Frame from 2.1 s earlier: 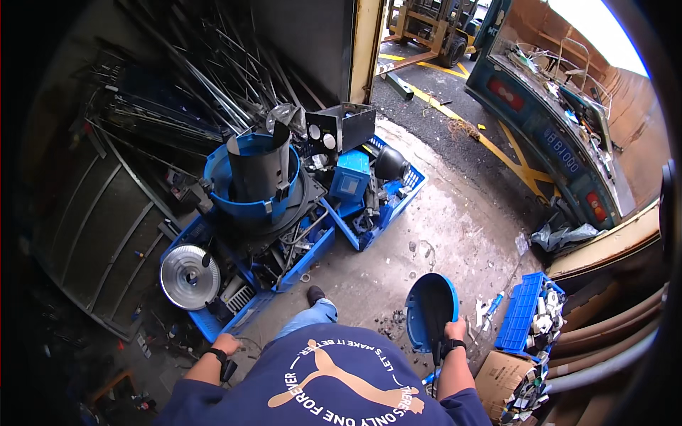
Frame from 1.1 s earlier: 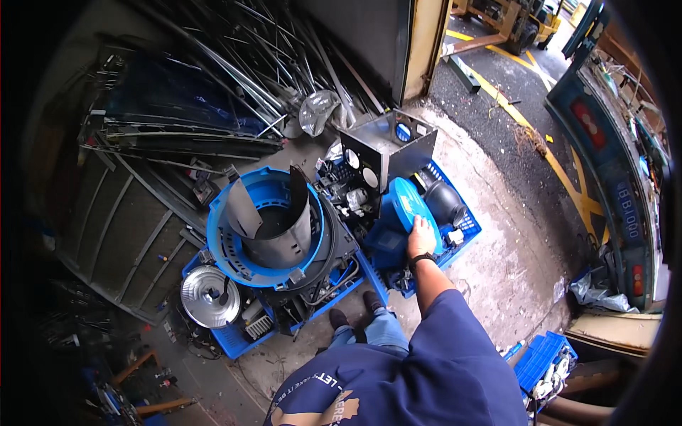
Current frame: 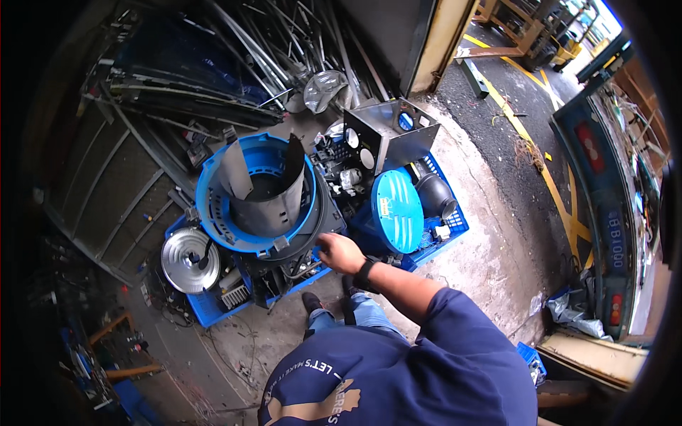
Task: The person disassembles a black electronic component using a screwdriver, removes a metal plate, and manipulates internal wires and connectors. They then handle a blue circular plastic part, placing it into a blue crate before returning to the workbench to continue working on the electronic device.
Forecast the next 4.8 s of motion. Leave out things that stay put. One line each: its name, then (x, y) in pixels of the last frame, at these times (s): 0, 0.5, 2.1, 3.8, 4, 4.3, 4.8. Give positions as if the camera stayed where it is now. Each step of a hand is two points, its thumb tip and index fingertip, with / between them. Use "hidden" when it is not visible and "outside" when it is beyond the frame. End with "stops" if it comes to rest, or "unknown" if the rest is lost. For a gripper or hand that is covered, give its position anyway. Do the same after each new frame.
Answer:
left hand: (282, 365)/(283, 370) (297, 391)/(300, 394) (275, 422)/(283, 423) outside outside outside (137, 424)/(140, 424)
right hand: (320, 253)/(318, 244) outside (174, 347)/(174, 345) (157, 360)/(158, 359) (149, 362)/(150, 362) (152, 373)/(154, 372) (167, 398)/(168, 396)

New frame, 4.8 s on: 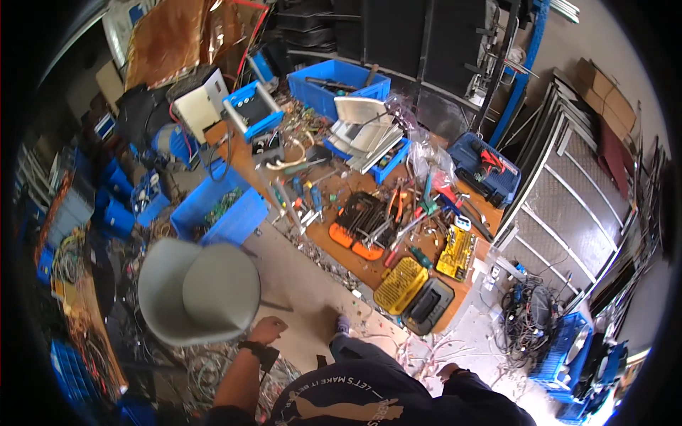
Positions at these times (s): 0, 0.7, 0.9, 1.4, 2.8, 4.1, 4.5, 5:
left hand: (284, 325)/(282, 327) (295, 284)/(293, 285) (330, 275)/(329, 276) (323, 267)/(321, 269) (203, 211)/(204, 211) (239, 164)/(240, 172) (255, 165)/(251, 173) (257, 172)/(253, 179)
right hand: (436, 378)/(438, 377) (365, 372)/(368, 378) (356, 366)/(357, 371) (335, 344)/(334, 348) (283, 337)/(282, 341) (274, 165)/(279, 170) (283, 156)/(289, 164) (279, 159)/(284, 165)

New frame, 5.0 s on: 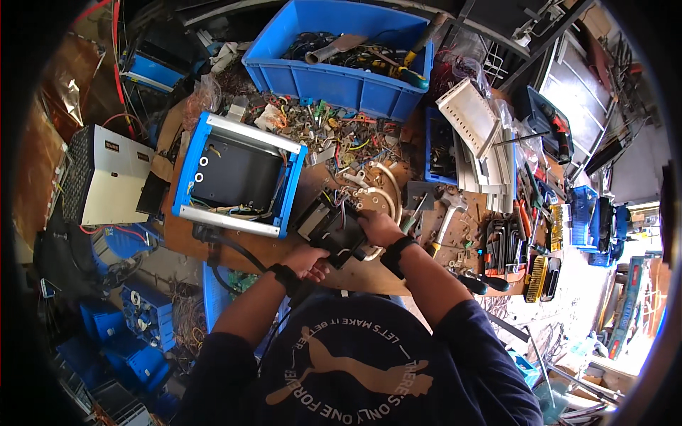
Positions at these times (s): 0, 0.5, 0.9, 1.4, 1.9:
black electronic component with wires: (334, 227) (336, 224) (350, 170) (369, 147) (368, 146)
left hand: (328, 252)/(328, 262) (326, 249)/(328, 258) (339, 194)/(340, 205) (359, 166)/(359, 176) (327, 194)/(332, 203)
right hand: (359, 222)/(362, 220) (365, 212)/(361, 207) (388, 159)/(379, 157) (397, 131)/(391, 126) (400, 134)/(407, 122)

